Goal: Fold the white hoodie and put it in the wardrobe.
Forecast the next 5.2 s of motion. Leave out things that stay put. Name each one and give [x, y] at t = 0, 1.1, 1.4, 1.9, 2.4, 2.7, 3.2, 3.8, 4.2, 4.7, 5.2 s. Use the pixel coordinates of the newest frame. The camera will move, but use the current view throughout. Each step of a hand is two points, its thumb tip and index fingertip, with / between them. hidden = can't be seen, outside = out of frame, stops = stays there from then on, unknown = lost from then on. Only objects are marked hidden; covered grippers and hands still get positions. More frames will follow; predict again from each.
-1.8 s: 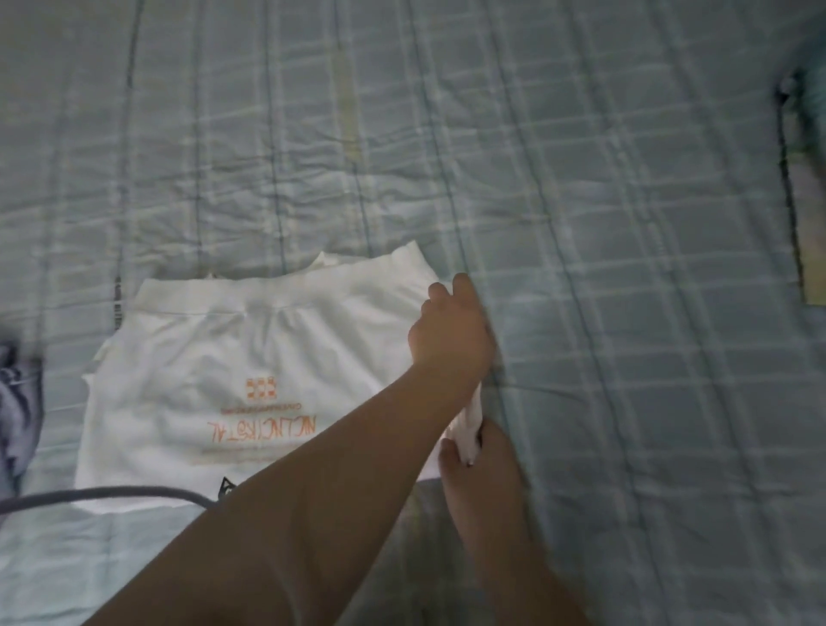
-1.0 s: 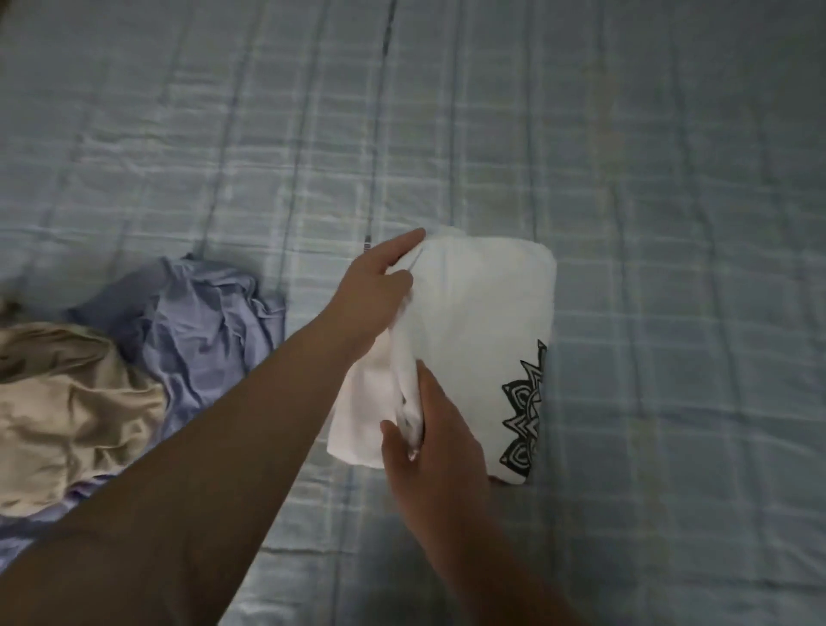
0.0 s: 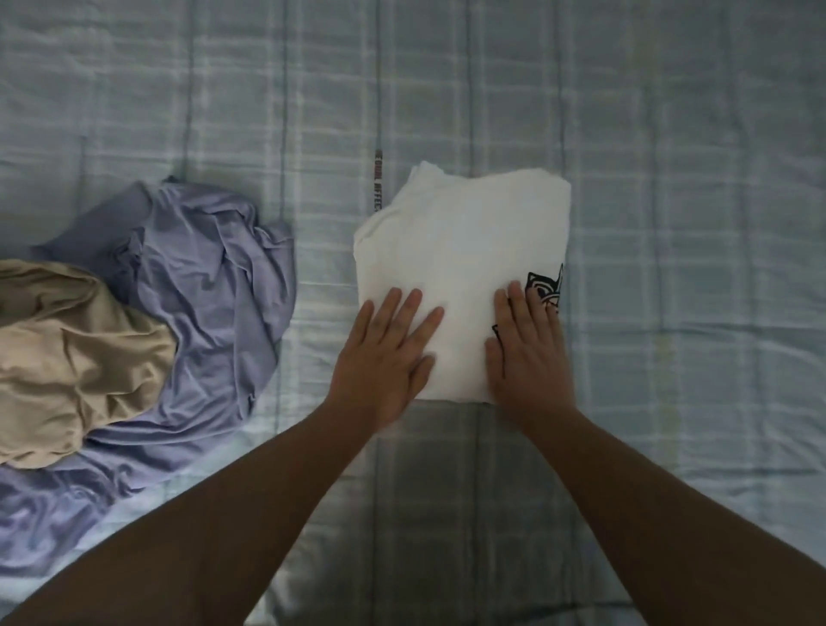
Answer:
white hoodie with mandala print: [462, 284] [467, 293] [469, 328] [472, 273] [469, 274] [471, 270] [466, 275] [468, 279] [521, 374] hidden hidden
left hand: [429, 353]/[433, 310] [412, 388]/[433, 318] [398, 388]/[434, 351] [397, 214]/[373, 222] [395, 246]/[359, 219] [456, 268]/[457, 219] [425, 269]/[413, 226] [399, 249]/[379, 266] [382, 394]/[375, 355] unknown
right hand: [494, 337]/[505, 294] [530, 406]/[524, 336] [556, 429]/[522, 368] [575, 219]/[559, 254] [576, 196]/[571, 234] [528, 256]/[531, 229] [530, 257]/[537, 224] [546, 253]/[551, 274] [669, 324]/[631, 309] unknown

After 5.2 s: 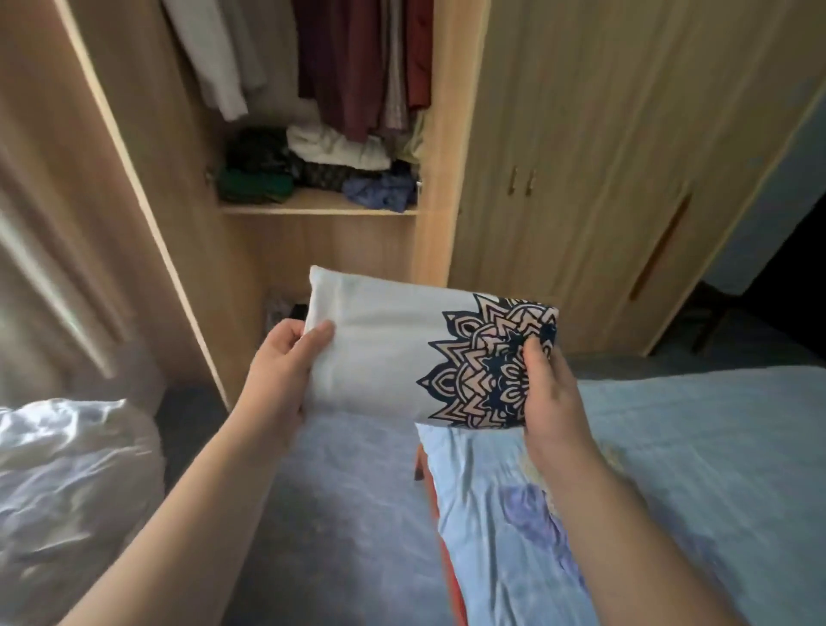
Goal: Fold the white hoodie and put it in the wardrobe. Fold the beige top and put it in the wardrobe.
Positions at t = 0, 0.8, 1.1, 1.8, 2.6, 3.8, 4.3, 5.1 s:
white hoodie with mandala print: [430, 354] [341, 199] [336, 180] [311, 174] [319, 193] hidden hidden hidden
beige long-sleeved top: [609, 462] [609, 462] [609, 462] [609, 462] [609, 462] [609, 462] [609, 462] [598, 484]
left hand: [332, 321]/[318, 340] [286, 186]/[283, 198] [286, 173]/[285, 181] [280, 165]/[277, 172] [317, 192]/[316, 189] [437, 253]/[456, 238] [498, 359]/[531, 355] [616, 434]/[626, 433]
right hand: [534, 341]/[519, 336] [390, 181]/[384, 186] [376, 164]/[370, 170] [339, 163]/[340, 172] [327, 190]/[333, 186] [442, 269]/[475, 268] [503, 382]/[546, 404] [634, 482]/[660, 494]

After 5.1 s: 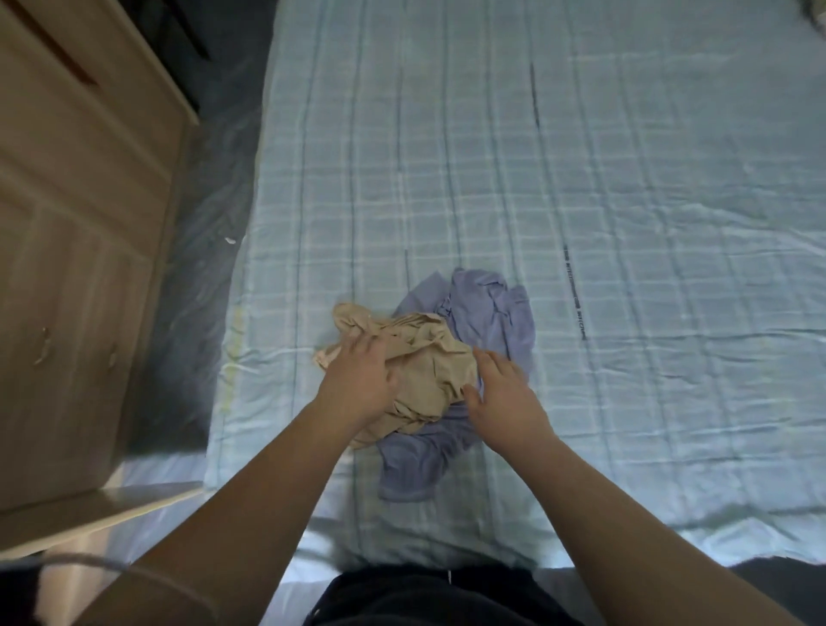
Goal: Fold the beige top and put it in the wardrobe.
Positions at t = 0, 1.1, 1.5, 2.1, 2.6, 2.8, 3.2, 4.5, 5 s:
beige long-sleeved top: [410, 368] [408, 351] [515, 344] outside outside outside outside outside outside
left hand: [393, 366]/[384, 334] [367, 309]/[368, 313] [410, 272]/[402, 285] outside outside outside unknown
right hand: [467, 388]/[478, 354] [463, 317]/[453, 311] [598, 296]/[582, 270] outside outside outside outside outside outside

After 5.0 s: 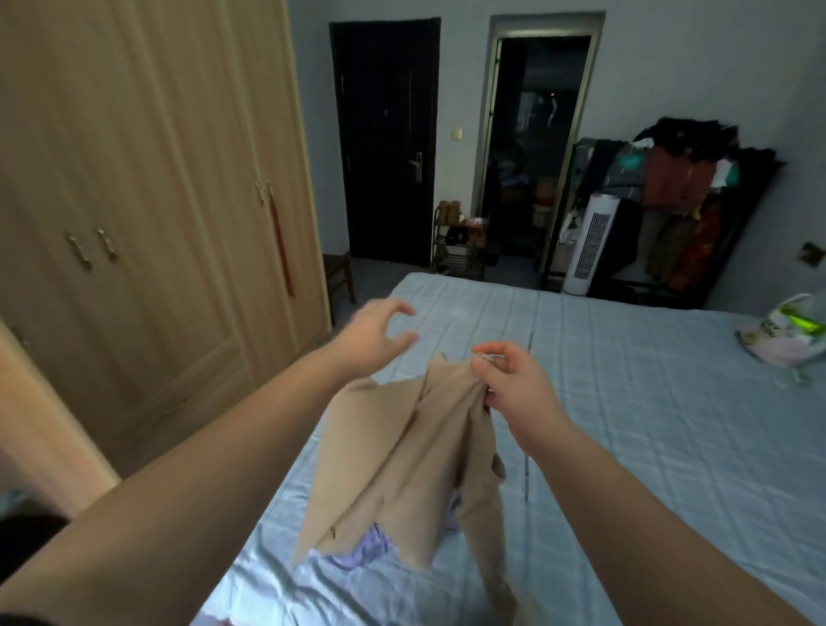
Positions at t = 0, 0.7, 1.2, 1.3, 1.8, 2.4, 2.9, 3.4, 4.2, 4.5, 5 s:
beige long-sleeved top: [407, 458] [391, 511] [375, 488] [385, 488] [528, 562] [814, 568] outside [692, 510] [631, 500] [633, 512] [642, 523]
left hand: [416, 336]/[411, 315] [424, 360]/[428, 368] [353, 324]/[373, 326] [349, 322]/[369, 327] [464, 334]/[465, 350] [651, 399]/[640, 410] [647, 369]/[638, 383] [606, 395]/[601, 406] [572, 421]/[565, 426] [570, 420]/[562, 421] [588, 496]/[591, 484]
right hand: [473, 359]/[472, 354] [436, 510]/[456, 499] [518, 443]/[509, 445] [534, 424]/[529, 425] [729, 484]/[733, 500] outside outside [764, 430]/[783, 447] [666, 449]/[675, 455] [670, 447]/[678, 452] [690, 528]/[687, 512]

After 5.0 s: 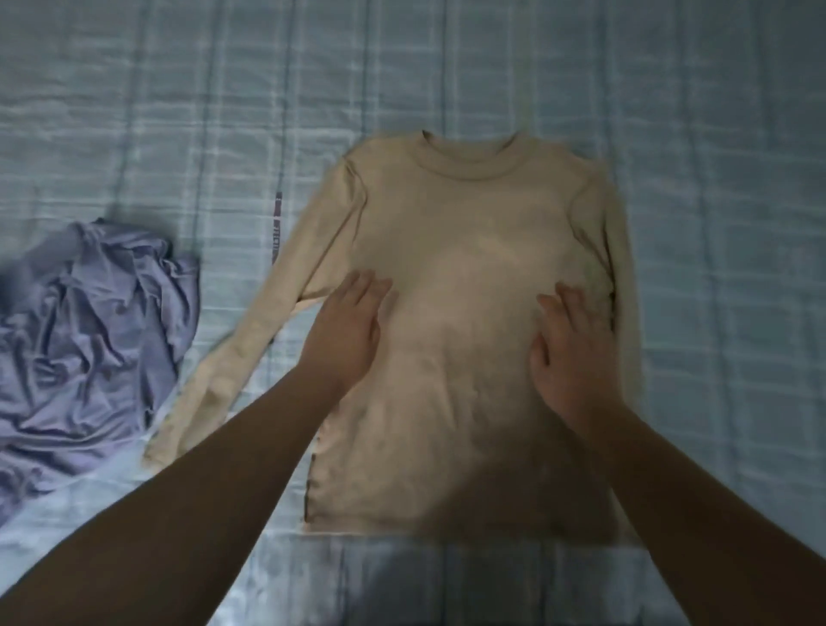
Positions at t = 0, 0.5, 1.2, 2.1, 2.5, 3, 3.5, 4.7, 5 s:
beige long-sleeved top: [465, 338] [466, 336] [466, 345] [457, 329] [509, 359] [566, 358] [571, 300] [603, 306] [670, 319]
left hand: [368, 320]/[383, 287] [329, 486]/[312, 482] [313, 512]/[313, 517] [440, 482]/[458, 468] [677, 477]/[689, 475] [814, 390]/[823, 383] [700, 274]/[708, 268] [775, 292]/[790, 263] outside
right hand: [542, 339]/[547, 302] [581, 514]/[604, 484] [629, 535]/[610, 533] [624, 515]/[640, 509] [802, 513]/[810, 514] outside outside outside outside

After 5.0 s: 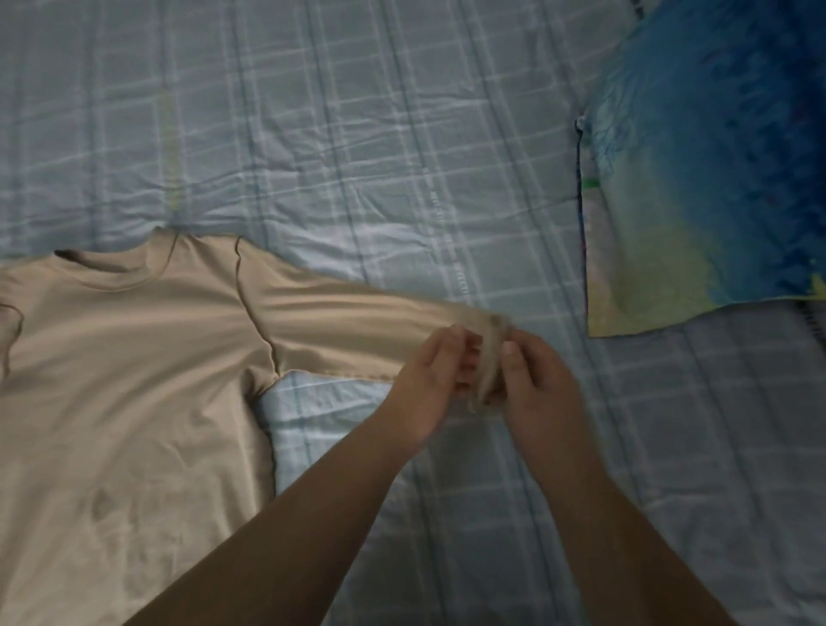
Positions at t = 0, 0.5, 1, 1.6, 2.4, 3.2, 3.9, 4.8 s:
beige long-sleeved top: [136, 432] [77, 433] [92, 429] [90, 438] outside outside outside outside
left hand: [459, 326]/[479, 351] [246, 319]/[255, 313] outside outside outside outside outside outside
right hand: [506, 342]/[491, 344] [323, 368]/[335, 330] [113, 363]/[134, 320] [55, 382]/[60, 338] outside outside outside outside

